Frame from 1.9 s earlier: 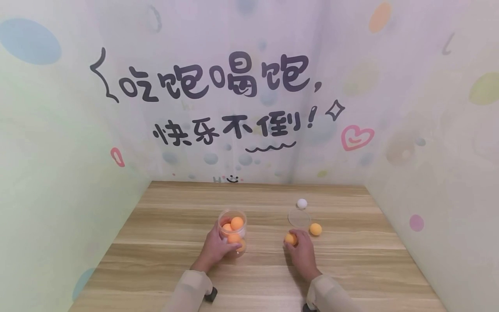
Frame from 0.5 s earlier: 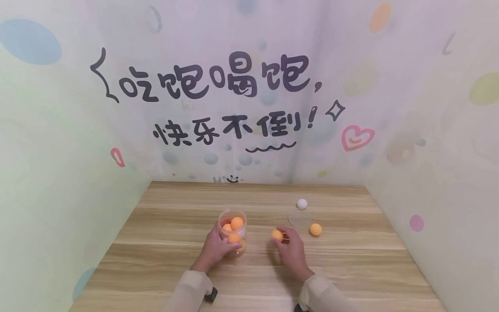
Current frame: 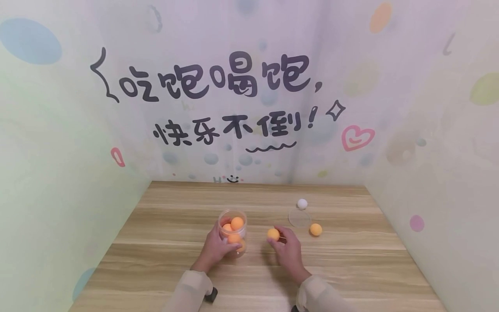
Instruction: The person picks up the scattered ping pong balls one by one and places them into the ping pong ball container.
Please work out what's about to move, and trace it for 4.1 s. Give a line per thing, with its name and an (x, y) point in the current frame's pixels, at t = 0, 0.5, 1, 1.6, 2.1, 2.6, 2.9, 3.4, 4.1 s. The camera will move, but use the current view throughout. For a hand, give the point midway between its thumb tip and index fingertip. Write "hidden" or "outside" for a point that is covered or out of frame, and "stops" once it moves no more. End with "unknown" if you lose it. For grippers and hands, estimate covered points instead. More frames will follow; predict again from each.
orange ping pong ball: (273, 234) (269, 232) (263, 231) (256, 228) (252, 221) (249, 220) (246, 219) (243, 218) (240, 220)
right hand: (270, 233) (265, 230) (260, 229) (254, 227) (250, 221) (248, 219) (245, 217) (241, 216) (238, 217)

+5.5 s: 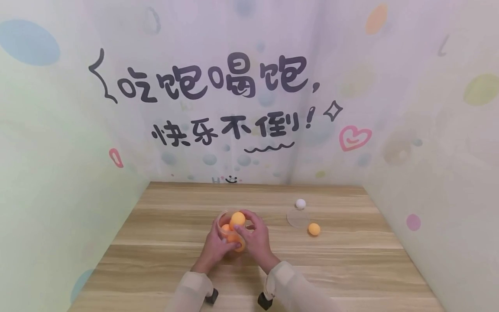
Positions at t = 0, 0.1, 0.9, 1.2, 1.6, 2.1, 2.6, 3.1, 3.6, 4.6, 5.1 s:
orange ping pong ball: (238, 219) (238, 219) (237, 220) (225, 231) stops
right hand: (236, 217) (236, 217) (236, 218) (237, 219) (241, 222) (244, 224) (247, 226) (248, 227) (253, 229) (262, 229) (265, 230)

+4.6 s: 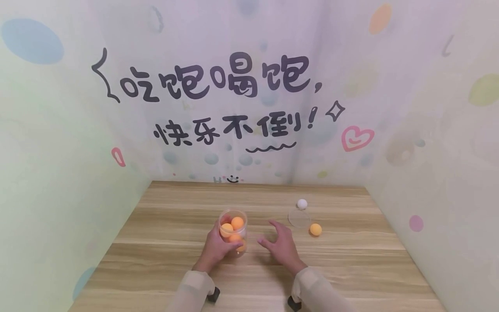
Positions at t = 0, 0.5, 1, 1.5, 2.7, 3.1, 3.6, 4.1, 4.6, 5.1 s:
right hand: (264, 229) (266, 230) (268, 230) (268, 231) (278, 228) (283, 226) (288, 226) (294, 227) (296, 228) (297, 232)

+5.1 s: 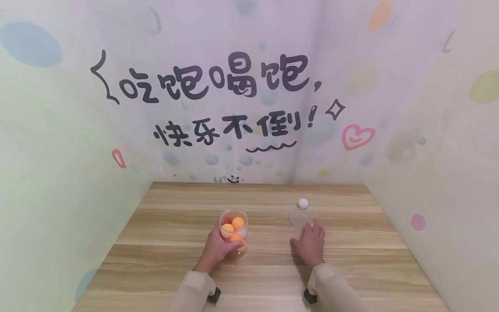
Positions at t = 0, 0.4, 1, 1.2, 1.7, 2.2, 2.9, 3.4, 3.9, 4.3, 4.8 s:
orange ping pong ball: hidden hidden hidden (303, 231) (297, 232) (290, 231) (284, 230) (280, 230) (275, 228) stops
right hand: (298, 231) (298, 232) (298, 232) (297, 232) (290, 232) (283, 230) (279, 228) (276, 228) (270, 227) stops

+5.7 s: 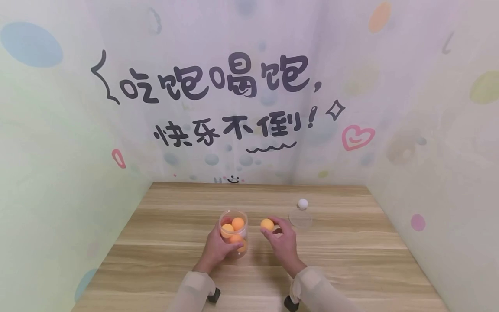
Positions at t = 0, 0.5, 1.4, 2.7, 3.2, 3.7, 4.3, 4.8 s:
orange ping pong ball: (267, 225) (261, 225) (250, 223) (242, 220) (238, 224) stops
right hand: (263, 224) (258, 224) (247, 222) (239, 217) (240, 220) (244, 222) (252, 227) (255, 229)

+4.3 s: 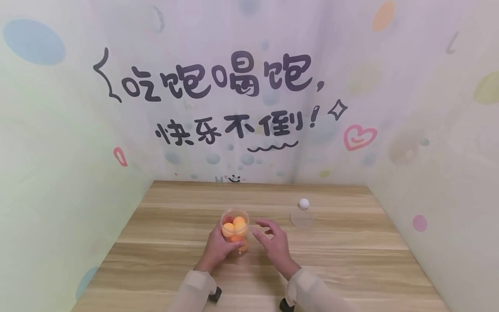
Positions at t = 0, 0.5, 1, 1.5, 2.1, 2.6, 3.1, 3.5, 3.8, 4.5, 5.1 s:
right hand: (254, 226) (257, 228) (261, 230) (265, 231) (270, 230) (274, 225) (277, 222) (279, 220) (281, 217) (286, 212) (294, 210)

